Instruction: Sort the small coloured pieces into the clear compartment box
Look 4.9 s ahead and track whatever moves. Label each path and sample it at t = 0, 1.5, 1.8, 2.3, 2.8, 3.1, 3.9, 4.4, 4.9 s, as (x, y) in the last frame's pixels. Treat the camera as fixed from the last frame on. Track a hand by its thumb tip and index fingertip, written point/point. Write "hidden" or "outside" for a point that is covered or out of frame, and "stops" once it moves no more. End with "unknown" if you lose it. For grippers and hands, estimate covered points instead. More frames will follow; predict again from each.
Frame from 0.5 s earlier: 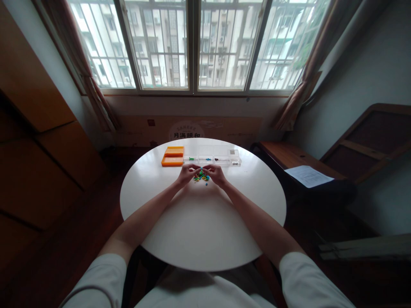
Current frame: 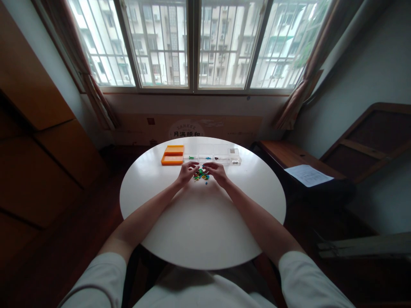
small coloured piece: (204, 165) (215, 160) hidden hidden hidden hidden hidden hidden hidden
left hand: (200, 167)/(200, 165) (198, 169)/(200, 168) (196, 169)/(198, 167) (192, 171)/(194, 169) (194, 178)/(193, 178) (194, 179)/(197, 177) (194, 177)/(196, 176) (188, 175)/(189, 173) (188, 176)/(190, 175)
right hand: (205, 167)/(204, 166) (215, 163)/(213, 162) (212, 170)/(210, 169) (209, 176)/(205, 174) (205, 180)/(204, 179) stops

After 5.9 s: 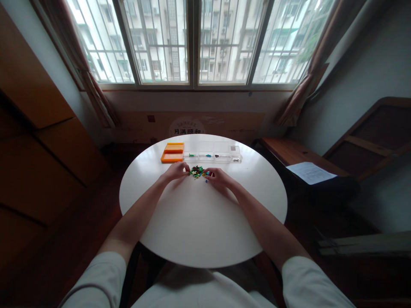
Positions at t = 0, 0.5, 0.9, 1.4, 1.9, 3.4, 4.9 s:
small coloured piece: (190, 172) (191, 169) (199, 171) stops
left hand: (189, 173)/(189, 173) (189, 170)/(190, 170) (200, 173)/(199, 172) stops

